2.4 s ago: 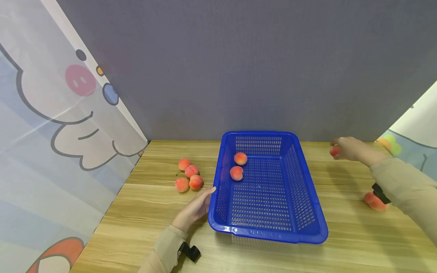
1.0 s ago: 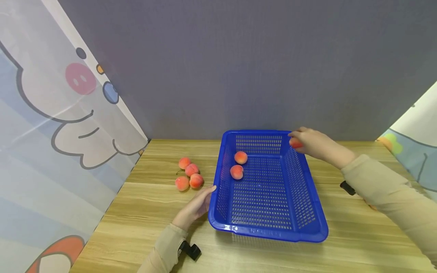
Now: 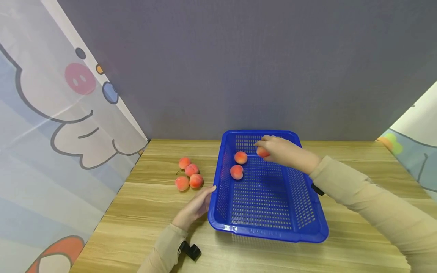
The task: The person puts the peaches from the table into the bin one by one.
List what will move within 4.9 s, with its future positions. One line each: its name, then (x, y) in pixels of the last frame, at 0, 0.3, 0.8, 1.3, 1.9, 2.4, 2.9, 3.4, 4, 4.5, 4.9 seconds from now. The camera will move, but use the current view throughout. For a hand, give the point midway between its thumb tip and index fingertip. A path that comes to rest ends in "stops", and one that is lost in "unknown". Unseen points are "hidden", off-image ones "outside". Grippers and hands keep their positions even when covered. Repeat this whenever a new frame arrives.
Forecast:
red-orange peach: (263, 151) (257, 155) (249, 161) (243, 170) (240, 179) (239, 184) (239, 188) (238, 190) stops
right hand: (262, 154) (256, 158) (247, 165) (242, 175) (240, 185) (238, 190) (237, 193) (238, 196) stops

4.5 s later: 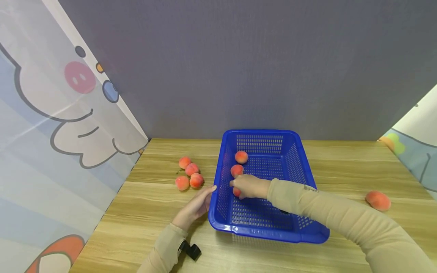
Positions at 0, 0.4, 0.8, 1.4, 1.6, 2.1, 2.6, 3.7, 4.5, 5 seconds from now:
right hand: (237, 197) (237, 197) (236, 196) (237, 194) (237, 190) (242, 176) (254, 158) (302, 145) (336, 150) (350, 167)

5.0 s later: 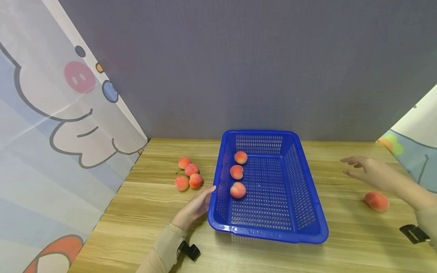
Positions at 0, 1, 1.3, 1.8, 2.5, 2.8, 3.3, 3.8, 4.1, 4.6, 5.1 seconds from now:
red-orange peach: (377, 201) (377, 201) (377, 201) (375, 200) (374, 199) (374, 198) (373, 195) (369, 182) (365, 173) (356, 161) (340, 154)
right hand: (349, 168) (370, 191) (372, 195) (374, 199) (377, 201) (377, 201) (377, 197) (372, 186) (368, 176) (358, 165) (343, 158)

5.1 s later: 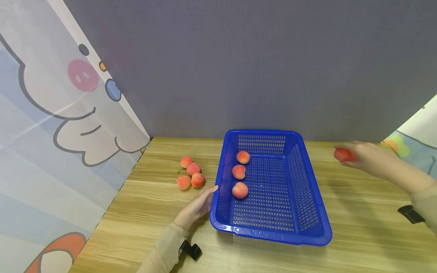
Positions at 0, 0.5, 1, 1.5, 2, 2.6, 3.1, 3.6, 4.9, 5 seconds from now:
red-orange peach: (345, 155) (326, 150) (301, 150) (279, 155) (260, 165) (247, 183) (242, 196) (239, 204) (238, 214) (238, 214)
right hand: (348, 159) (325, 153) (301, 152) (277, 159) (259, 171) (246, 190) (240, 204) (237, 214) (236, 224) (236, 224)

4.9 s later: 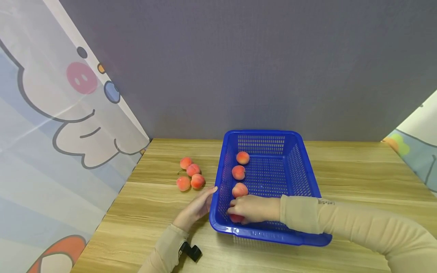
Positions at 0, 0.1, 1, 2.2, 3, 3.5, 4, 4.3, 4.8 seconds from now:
right hand: (236, 225) (237, 225) (236, 226) (234, 208) (248, 182) (265, 170) (288, 161) (299, 160) (315, 161)

